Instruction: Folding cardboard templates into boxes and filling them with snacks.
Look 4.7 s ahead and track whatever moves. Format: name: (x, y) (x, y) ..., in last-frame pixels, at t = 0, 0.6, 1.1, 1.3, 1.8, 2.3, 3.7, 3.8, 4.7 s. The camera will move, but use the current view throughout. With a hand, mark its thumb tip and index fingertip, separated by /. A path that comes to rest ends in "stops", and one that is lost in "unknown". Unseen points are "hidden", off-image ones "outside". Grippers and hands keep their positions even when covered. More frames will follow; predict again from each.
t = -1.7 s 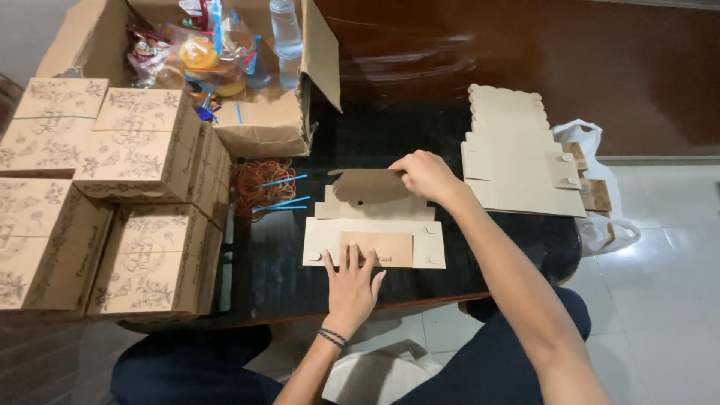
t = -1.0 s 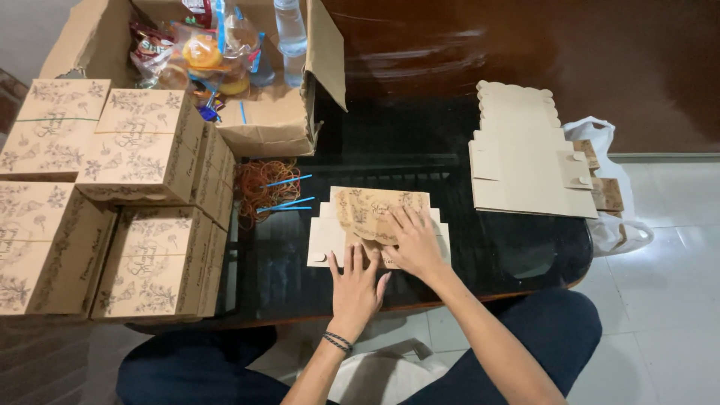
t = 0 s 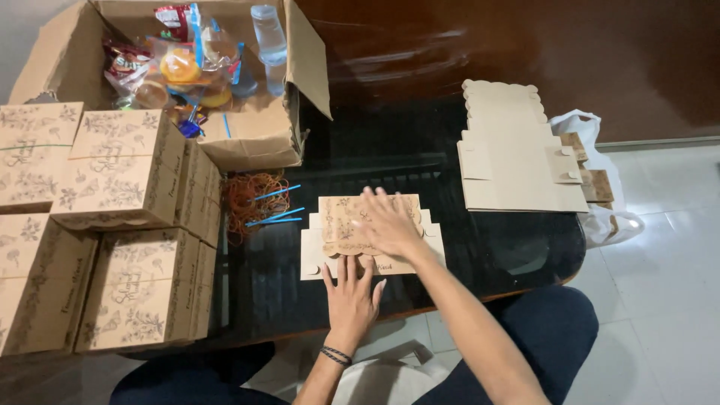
cardboard box template with scalloped lid: (371, 237) (375, 238) (372, 216) (373, 214) (369, 217) (368, 214) (358, 198) (360, 197) (364, 202)
left hand: (383, 283)/(370, 258) (391, 265)/(369, 233) (372, 212)/(355, 185) (378, 220)/(360, 185) (390, 277)/(386, 257) (392, 279)/(388, 277) (389, 243)/(386, 249) (390, 241)/(387, 248) (405, 238)/(401, 244)
right hand: (352, 221)/(361, 192) (440, 249)/(452, 233) (430, 260)/(441, 239) (429, 248)/(434, 233) (431, 239)/(433, 221) (414, 243)/(419, 236) (412, 245)/(408, 253) (412, 241)/(407, 249) (415, 238)/(413, 247)

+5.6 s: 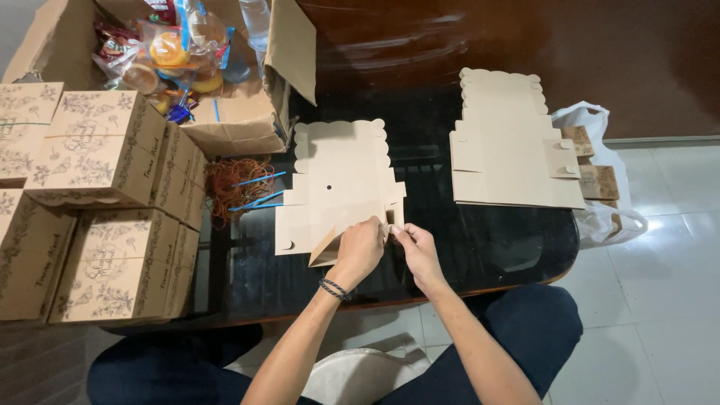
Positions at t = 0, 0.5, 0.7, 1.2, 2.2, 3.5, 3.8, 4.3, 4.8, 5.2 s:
left hand: (378, 234)/(377, 237) (380, 231)/(379, 237) (385, 227)/(382, 230) (386, 239)/(387, 225) (382, 249)/(390, 234) (290, 254)/(274, 247) (310, 258)/(314, 257) (326, 258)/(329, 265) stops
right hand: (394, 228)/(390, 238) (394, 228)/(389, 237) (391, 228)/(387, 238) (399, 232)/(392, 244) (390, 233)/(402, 251) (334, 258)/(331, 253) (329, 266)/(332, 243) (324, 268)/(328, 262) (330, 266)/(326, 265) (331, 267)/(329, 263)

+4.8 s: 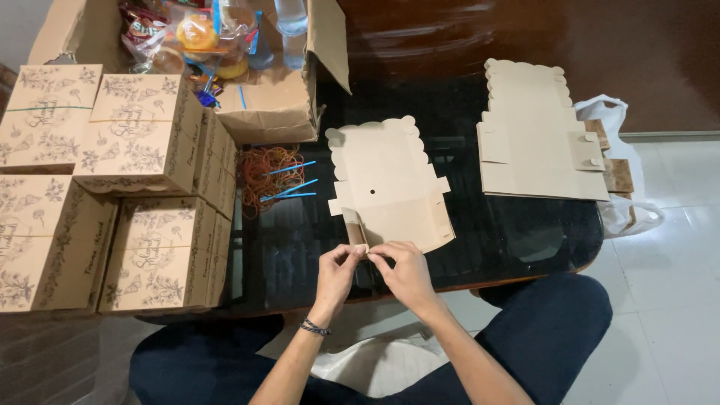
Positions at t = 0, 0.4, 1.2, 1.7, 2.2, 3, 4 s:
left hand: (366, 246)/(370, 255) (365, 246)/(372, 253) (362, 245)/(365, 244) (365, 244)/(369, 249) (361, 244)/(358, 250) (353, 247)/(349, 260) (337, 187)/(336, 195)
right hand: (370, 254)/(366, 253) (372, 255)/(369, 251) (375, 249)/(375, 235) (371, 247)/(367, 248) (370, 248)/(373, 256) (427, 210)/(437, 198) (437, 232)/(440, 198)

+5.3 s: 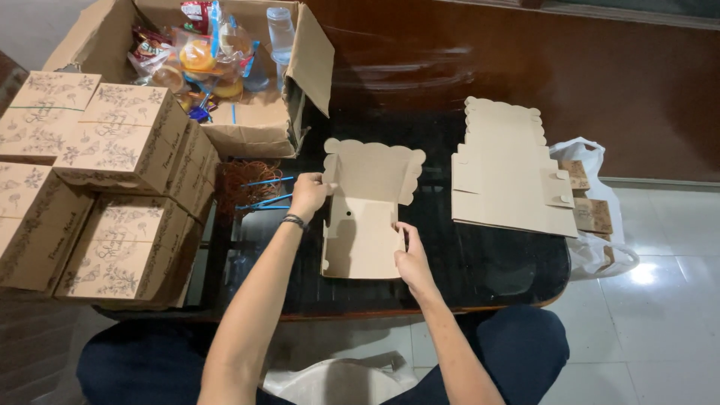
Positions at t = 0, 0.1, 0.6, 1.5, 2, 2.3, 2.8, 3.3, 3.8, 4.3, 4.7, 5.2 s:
cardboard box template with scalloped lid: (366, 209) (367, 210) (367, 213) (367, 215) (364, 216) (362, 216) (361, 215) (354, 221) (355, 221) stops
left hand: (332, 188)/(329, 181) (331, 188)/(324, 178) (325, 201)/(327, 205) (384, 239)/(379, 235) (398, 232)/(400, 239) (397, 230)/(399, 233) (396, 230)/(396, 233) (399, 229)/(389, 232) (401, 239)/(394, 245) (390, 239)/(392, 240) (388, 242)/(394, 246) (395, 238)/(398, 238)
right hand: (398, 262)/(395, 222) (400, 263)/(400, 223) (397, 263)/(404, 219) (387, 244)/(397, 211) (394, 237)/(394, 222) (400, 242)/(400, 228) (402, 243)/(398, 229) (399, 246)/(392, 244) (408, 244)/(395, 244) (403, 240)/(396, 245) stops

